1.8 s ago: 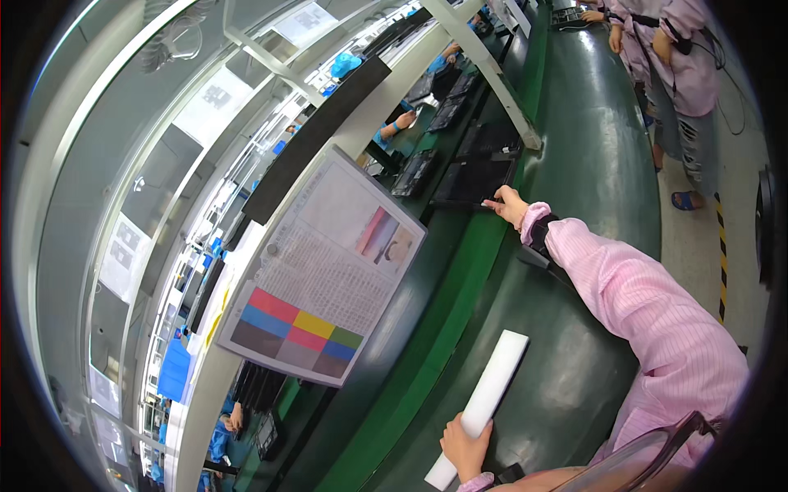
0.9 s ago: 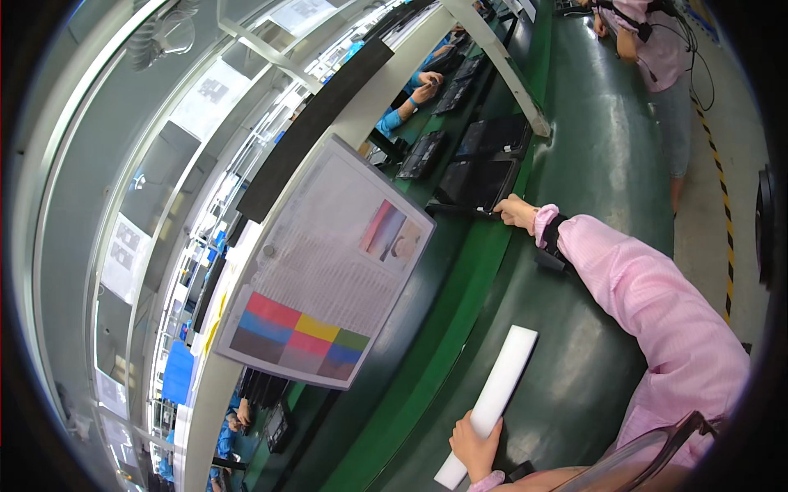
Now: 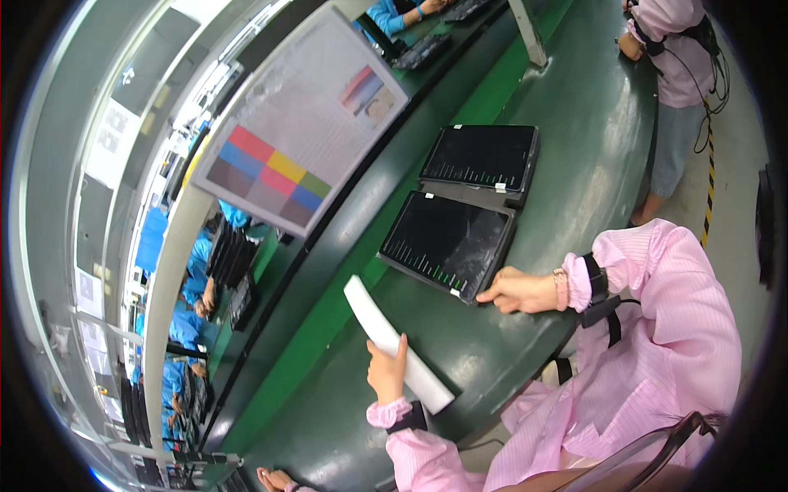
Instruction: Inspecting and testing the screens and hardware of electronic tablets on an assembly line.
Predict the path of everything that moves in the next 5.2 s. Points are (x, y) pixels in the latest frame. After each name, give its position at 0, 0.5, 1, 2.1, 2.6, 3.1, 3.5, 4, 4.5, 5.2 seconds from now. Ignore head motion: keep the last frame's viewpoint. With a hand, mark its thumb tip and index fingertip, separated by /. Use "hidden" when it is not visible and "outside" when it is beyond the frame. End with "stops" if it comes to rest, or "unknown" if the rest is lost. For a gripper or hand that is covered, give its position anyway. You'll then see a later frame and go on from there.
white foam strip: (390, 344) (379, 358) (378, 350) (378, 366) (432, 331) (463, 304) (463, 305) (501, 209) (524, 202) (536, 170)
black tablet: (446, 244) (424, 322) stops
black tablet: (480, 157) (483, 233) stops
black tray: (465, 194) (449, 274) stops
left hand: (407, 341)/(368, 346) (387, 371)/(361, 365) (388, 359)/(378, 334) (385, 390)/(371, 382) (451, 381)/(428, 376) (448, 401)/(432, 394) (450, 393)/(432, 382) (490, 353)/(477, 342) (525, 316)/(514, 302) (413, 345)/(394, 331)
right hand: (483, 303)/(496, 295) (471, 405)/(469, 405) (516, 332)/(492, 340) (496, 283)/(472, 277) (495, 379)/(492, 372) (511, 336)/(517, 339) (510, 335)/(516, 340) (557, 228)/(540, 212) (576, 214)/(561, 201) (585, 186)/(571, 174)

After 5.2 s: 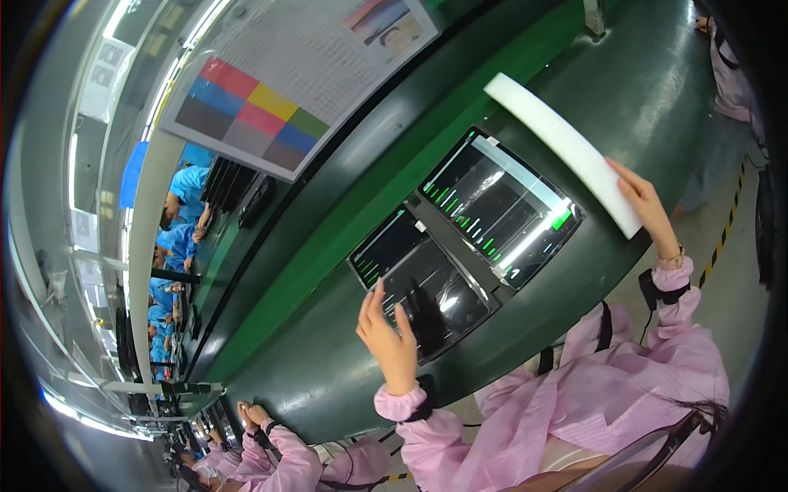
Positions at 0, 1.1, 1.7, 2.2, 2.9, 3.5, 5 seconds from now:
black tablet: (421, 282) (421, 282) (417, 284) (407, 287) (481, 312) (463, 290) (354, 150)
left hand: (400, 312)/(382, 294) (366, 362)/(350, 348) (401, 337)/(387, 320) (376, 341)/(382, 324) (436, 365)/(443, 337) (424, 358)/(431, 334) (375, 257)/(344, 214)
right hand: (621, 185)/(610, 165) (469, 216)/(465, 195) (459, 333)/(467, 281) (462, 332)/(464, 282) (533, 218)/(503, 202) (508, 238)/(481, 235) (378, 67)/(361, 87)

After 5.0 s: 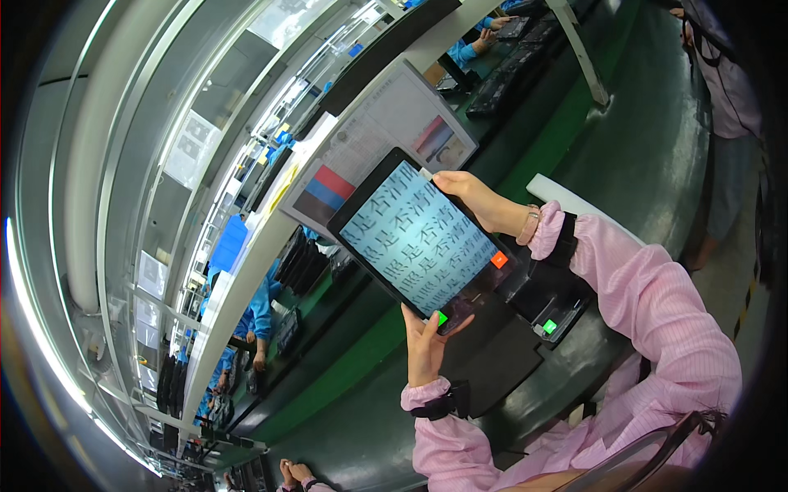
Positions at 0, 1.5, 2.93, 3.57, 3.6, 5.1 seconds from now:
black tablet: (422, 240) (460, 297) (450, 301) (448, 302) (448, 301) (469, 341)
left hand: (438, 316)/(415, 288) (487, 395)/(441, 380) (478, 401)/(435, 388) (478, 400)/(432, 388) (479, 401)/(432, 388) (440, 407)/(453, 391)
right hand: (436, 180)/(425, 195) (500, 243)/(485, 259) (494, 249)/(483, 267) (494, 249)/(481, 266) (494, 248)/(481, 266) (482, 251)/(462, 277)

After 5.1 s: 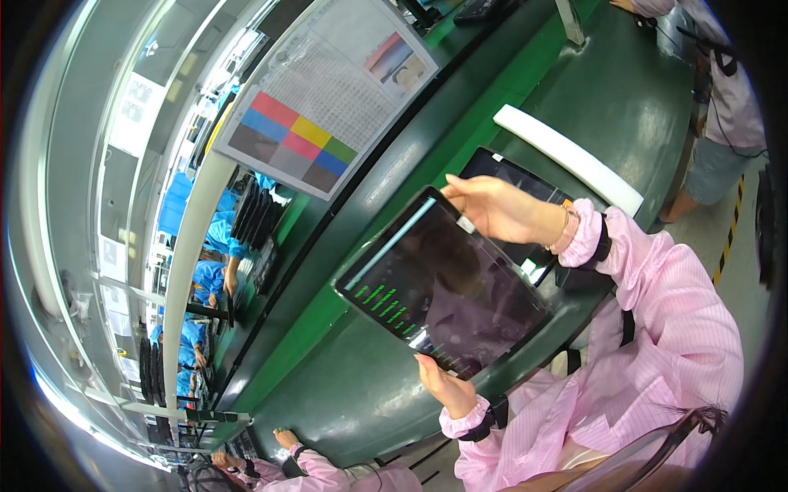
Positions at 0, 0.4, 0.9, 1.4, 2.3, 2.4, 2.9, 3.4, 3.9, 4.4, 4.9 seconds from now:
black tablet: (442, 284) (448, 304) (447, 294) (432, 302) stops
black tablet: (517, 197) (517, 197) (517, 197) (518, 196) (528, 214) (526, 216) (535, 267) (494, 276) (446, 242) (412, 206) (388, 179)
left hand: (416, 361)/(429, 341) (416, 357)/(431, 342) (415, 335)/(415, 327) (499, 286)/(502, 276) (484, 275)/(481, 259) (477, 289)/(474, 271) (465, 339)/(464, 317) (448, 337)/(447, 318) (416, 335)/(403, 314) (439, 319)/(420, 296) (424, 280)/(414, 266)
right hand: (452, 178)/(430, 209) (515, 120)/(492, 136) (546, 189)/(537, 172) (548, 191)/(538, 176) (555, 171)/(538, 160) (544, 160)/(525, 145) (522, 170)/(492, 159) (506, 205)/(488, 213) (479, 168)/(457, 196) (455, 126)/(435, 158) (400, 105)/(383, 127)

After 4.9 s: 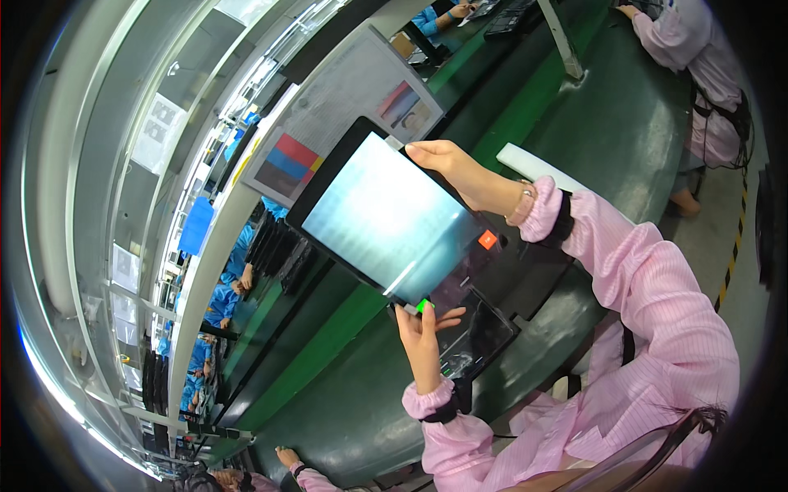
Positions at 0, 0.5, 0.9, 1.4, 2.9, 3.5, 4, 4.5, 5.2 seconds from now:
black tablet: (394, 219) (379, 206) (381, 205) (422, 256) (407, 259) (407, 258) (409, 255) (408, 258) (483, 256)
left hand: (427, 308)/(418, 295) (407, 282)/(406, 280) (405, 284)/(404, 275) (371, 292)/(360, 282) (461, 368)/(397, 348) (462, 368)/(397, 351) (462, 367)/(398, 351) (461, 368)/(398, 352) (447, 359)/(451, 338)
right hand: (407, 151)/(393, 171) (390, 141)/(377, 159) (393, 140)/(378, 158) (451, 181)/(435, 196) (464, 183)/(446, 204) (465, 183)/(446, 204) (467, 183)/(444, 202) (467, 185)/(445, 206) (505, 195)/(482, 219)

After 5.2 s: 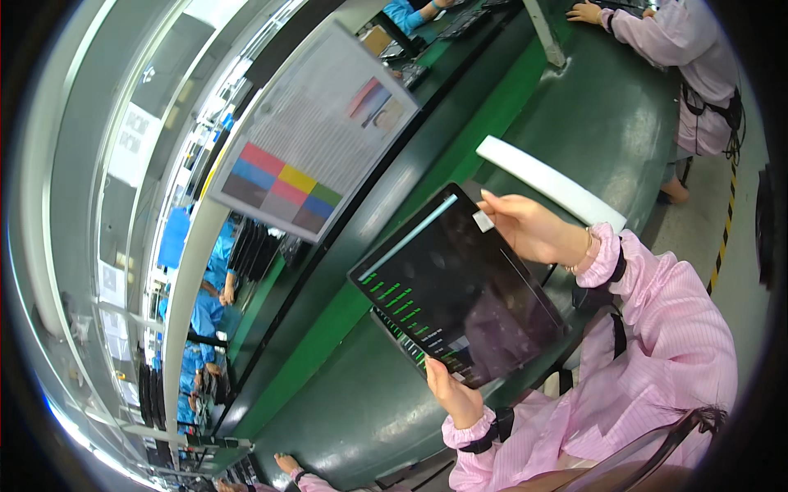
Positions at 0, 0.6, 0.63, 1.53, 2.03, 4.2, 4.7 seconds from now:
black tablet: (408, 343) (408, 343) (408, 343) (317, 393) (244, 451) hidden hidden
black tablet: (457, 289) (513, 210) (509, 213) (366, 351) (264, 439) hidden hidden
black tray: (473, 295) (473, 295) (473, 295) (338, 376) (252, 446) hidden hidden
left hand: (434, 363)/(437, 341) (471, 302)/(481, 291) (472, 297)/(483, 286) (384, 461)/(390, 457) outside unknown
right hand: (487, 192)/(463, 219) (556, 194)/(536, 196) (557, 202)/(538, 203) (476, 301)/(478, 277) (369, 405)/(376, 384) (452, 275)/(443, 284) (452, 275)/(443, 285)

